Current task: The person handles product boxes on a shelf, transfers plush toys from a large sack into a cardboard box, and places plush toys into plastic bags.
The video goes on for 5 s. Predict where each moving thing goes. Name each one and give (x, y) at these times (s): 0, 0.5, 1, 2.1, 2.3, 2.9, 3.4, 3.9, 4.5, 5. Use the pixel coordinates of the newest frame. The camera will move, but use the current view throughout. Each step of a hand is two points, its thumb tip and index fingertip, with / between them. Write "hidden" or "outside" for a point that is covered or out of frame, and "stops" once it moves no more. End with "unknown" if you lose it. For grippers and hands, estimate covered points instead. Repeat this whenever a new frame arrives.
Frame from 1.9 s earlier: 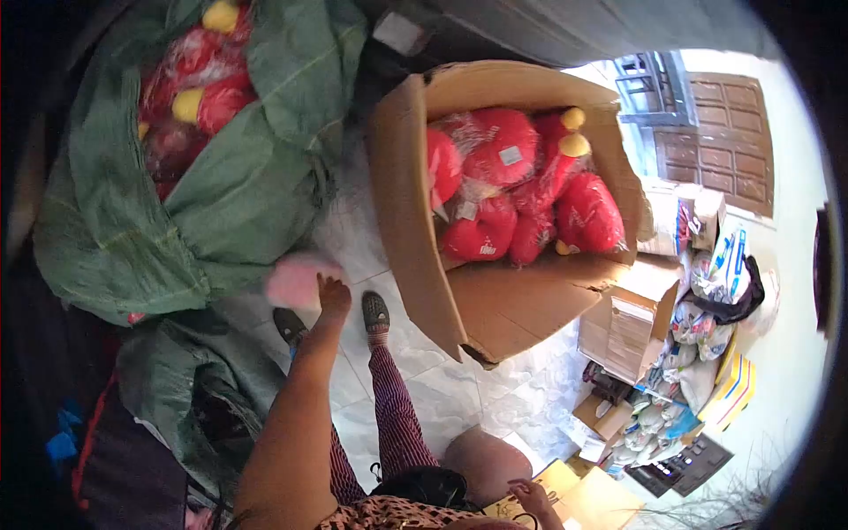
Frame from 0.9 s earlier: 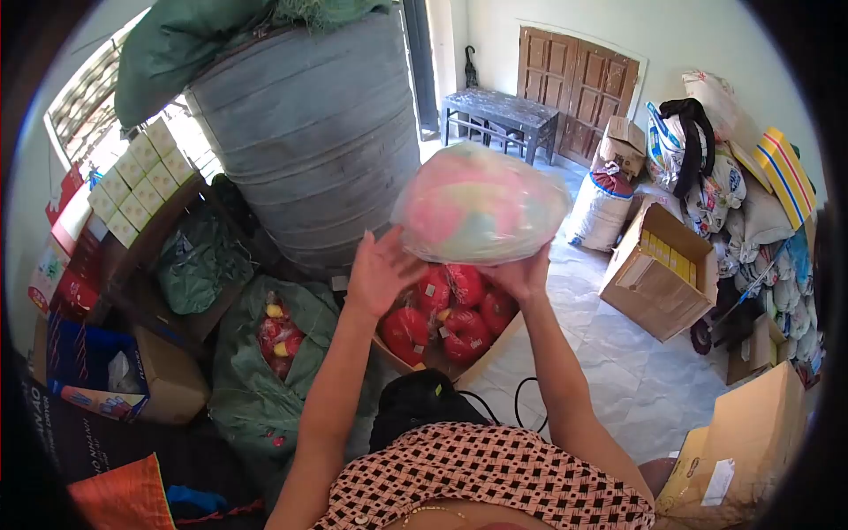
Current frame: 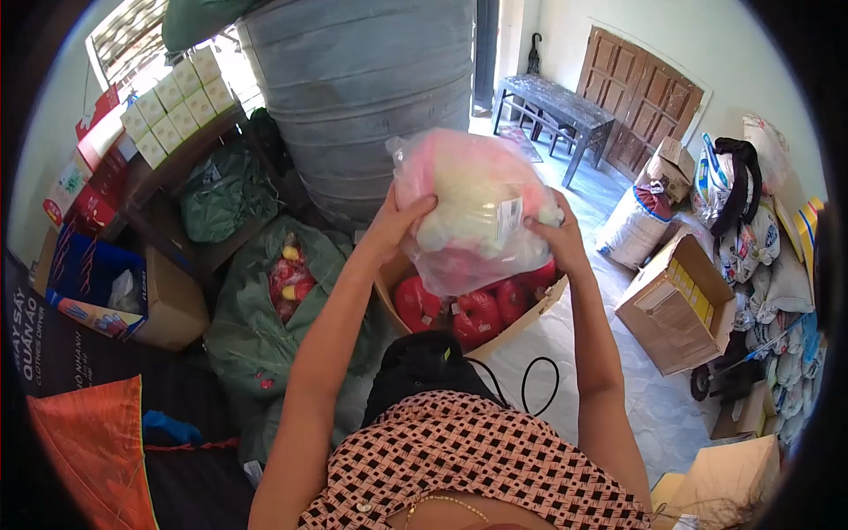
pastel pink and yellow plush toy in plastic bag: (470, 205) (537, 170) (476, 255) (413, 291) stops
red plush toy with yellow tip in plastic bag: hidden hidden hidden (256, 262) (256, 262) (256, 262) (263, 249) (390, 233) (443, 215) (486, 235)
large green woven sack: (272, 325) (272, 325) (272, 325) (272, 325) (271, 313) (276, 307) stops
left hand: (431, 201)/(412, 173) (360, 283)/(361, 278) (351, 485)/(344, 484) (277, 293)/(277, 292) (268, 287)/(266, 290) (251, 293)/(243, 290) (253, 265)/(257, 268) (324, 271)/(340, 275) (380, 246)/(388, 233) (396, 260)/(400, 253)
right hand: (529, 222)/(539, 190) (566, 189)/(569, 191) (497, 226)/(510, 221) (423, 294)/(426, 294) (382, 293)/(387, 293) (369, 302)/(375, 301) (397, 299)/(400, 300) (423, 235)/(415, 241) (516, 215)/(531, 196) (500, 246)/(509, 231)

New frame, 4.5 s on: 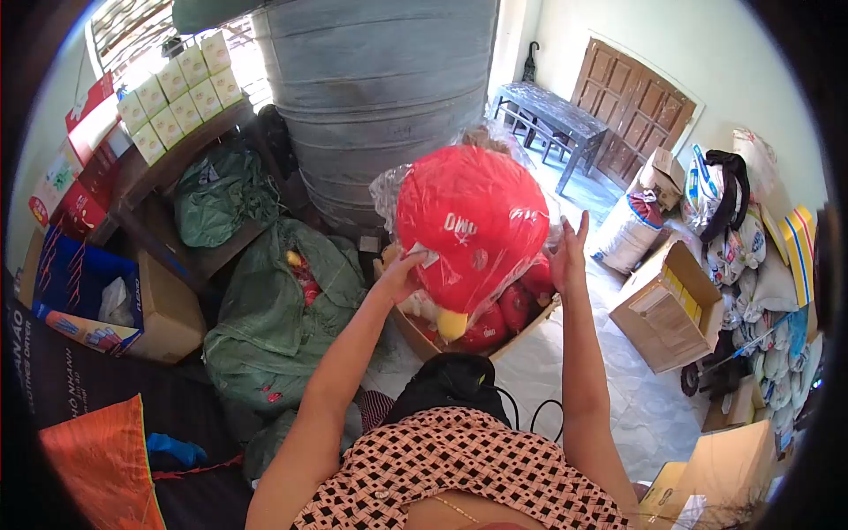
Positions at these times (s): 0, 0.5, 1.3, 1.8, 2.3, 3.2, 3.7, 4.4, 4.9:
red plush toy with yellow tip in plastic bag: (470, 225) (506, 245) (484, 273) (449, 278) stops
red plush toy with yellow tip in plastic bag: (306, 296) (306, 296) (306, 296) (306, 296) (306, 296) (312, 297) (315, 297) (324, 311) (430, 194)
left hand: (428, 259)/(431, 244) (441, 272)/(438, 264) (339, 428)/(340, 431) (326, 382)/(329, 383) (259, 330)/(259, 326) (291, 297)/(288, 301) (297, 287)/(293, 292) (318, 352)/(302, 330) (325, 279)/(323, 265)
right hand: (567, 233)/(571, 214) (542, 259)/(547, 245) (516, 239)/(540, 228) (432, 315)/(432, 312) (387, 315)/(389, 310) (395, 326)/(400, 327) (402, 334)/(404, 332) (327, 306)/(333, 295) (446, 218)/(444, 207)

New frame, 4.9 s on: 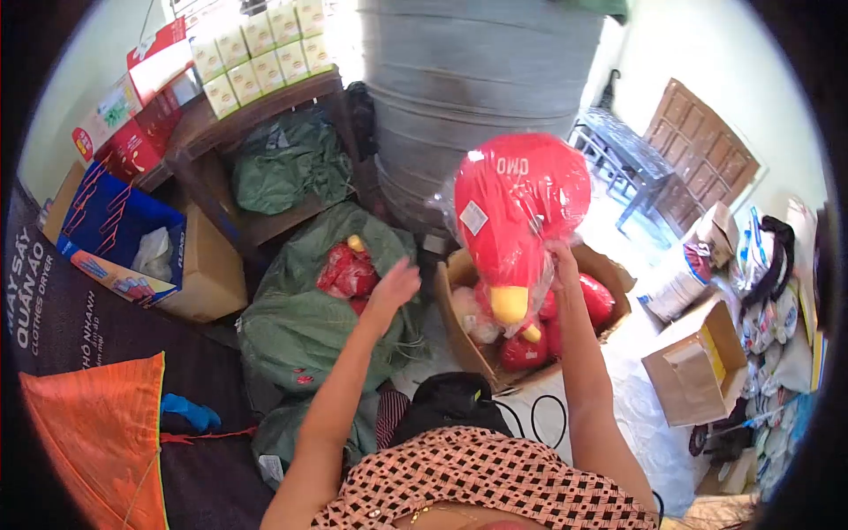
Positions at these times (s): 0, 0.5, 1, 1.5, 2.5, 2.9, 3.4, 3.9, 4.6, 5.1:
red plush toy with yellow tip in plastic bag: (519, 212) (583, 238) (601, 184) (603, 253) (504, 297) stops
red plush toy with yellow tip in plastic bag: (342, 272) (342, 272) (342, 272) (342, 272) (342, 272) (345, 278) (343, 276) (374, 241) (483, 245) (541, 230)
left hand: (416, 283)/(411, 266) (566, 230)/(574, 222) (579, 136)/(577, 156) (395, 309)/(401, 312) (332, 279)/(333, 275) (335, 255)/(329, 243) (336, 265)/(336, 266) (350, 196)/(356, 196) (399, 230)/(420, 237) (508, 238)/(524, 244)
right hand: (545, 246)/(544, 233) (668, 310)/(683, 275) (712, 225)/(699, 201) (665, 272)/(682, 272) (468, 315)/(470, 311) (471, 324)/(472, 321) (483, 352)/(484, 351) (509, 352)/(506, 350) (580, 243)/(576, 224) (534, 299)/(534, 275)

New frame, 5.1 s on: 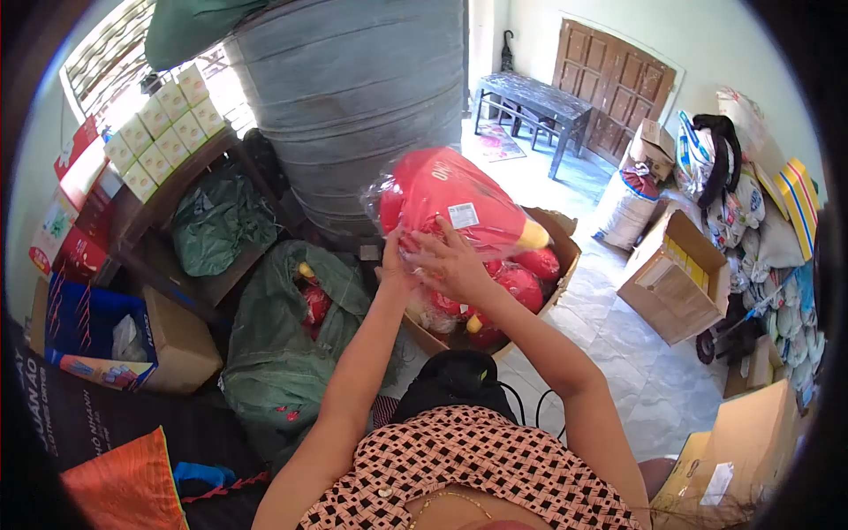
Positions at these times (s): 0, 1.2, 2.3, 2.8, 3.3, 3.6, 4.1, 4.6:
red plush toy with yellow tip in plastic bag: (453, 205) (531, 221) (480, 234) stops
red plush toy with yellow tip in plastic bag: hidden hidden hidden hidden hidden (264, 342) (273, 356) (296, 303)
left hand: (393, 225)/(415, 224) (409, 229)/(405, 231) (333, 435)/(337, 437) (315, 426)/(313, 425) (297, 323)/(290, 320) (256, 364)/(235, 355) (252, 372)/(240, 376) (265, 322)/(266, 325)
right hand: (427, 271)/(417, 250) (572, 231)/(582, 209) (537, 225)/(536, 219) (476, 281)/(477, 282) (343, 323)/(341, 322) (322, 338)/(319, 331) (296, 348)/(300, 349) (322, 308)/(322, 304)

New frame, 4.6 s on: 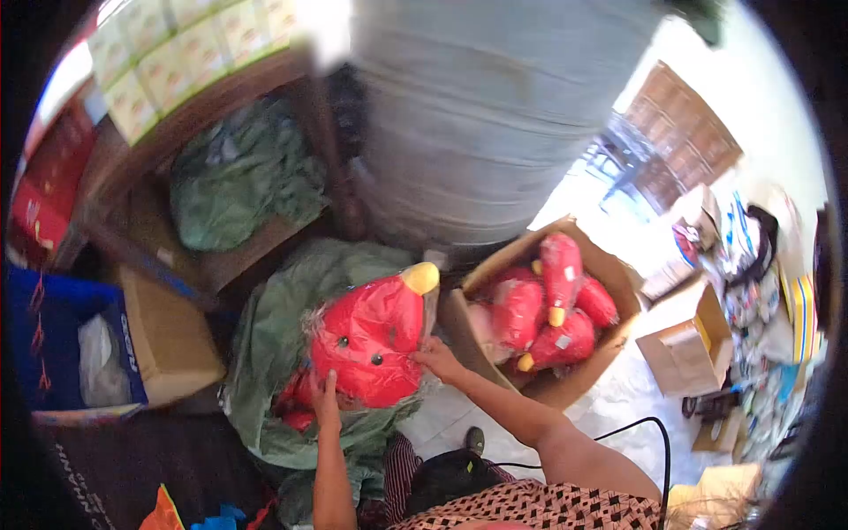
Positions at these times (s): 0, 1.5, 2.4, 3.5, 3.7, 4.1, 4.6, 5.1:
red plush toy with yellow tip in plastic bag: (371, 342) (621, 333) (713, 326) (588, 305) stops
left hand: (329, 372)/(318, 364) (664, 429)/(687, 402) (746, 501)/(775, 444) (595, 444)/(602, 430) (427, 373)/(426, 363) (372, 305)/(371, 301) (313, 295)/(305, 293) (328, 321)/(325, 322)
right hand: (413, 357)/(408, 347) (690, 379)/(691, 354) (747, 396)/(745, 380) (635, 336)/(625, 335) (547, 312)/(539, 312) (403, 323)/(399, 322) (377, 334)/(375, 335) (370, 336)/(360, 320)

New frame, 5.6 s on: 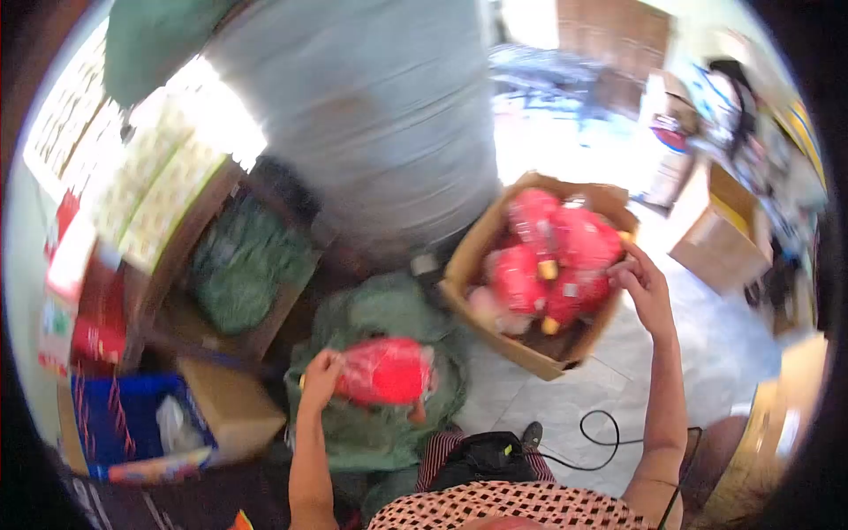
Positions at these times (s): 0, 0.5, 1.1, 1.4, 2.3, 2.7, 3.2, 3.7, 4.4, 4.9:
red plush toy with yellow tip in plastic bag: (384, 371) (638, 401) (637, 311) (628, 300) (581, 340) (616, 264) (579, 296) (605, 332) (620, 334) (648, 349)
left hand: (344, 360)/(343, 365) (620, 435)/(616, 432) (589, 303)/(575, 290) (636, 292)/(621, 263) (580, 294)/(577, 289) (556, 228)/(569, 241) (541, 266)/(548, 268) (555, 317)/(557, 317) (604, 306)/(601, 291) (720, 270)/(715, 261)
right hand: (625, 276)/(622, 245) (698, 365)/(672, 370) (723, 329)/(702, 300) (712, 316)/(703, 279) (646, 349)/(620, 346) (717, 280)/(687, 259) (664, 263)/(663, 250) (698, 311)/(690, 310) (720, 319)/(714, 317) (738, 345)/(733, 331)

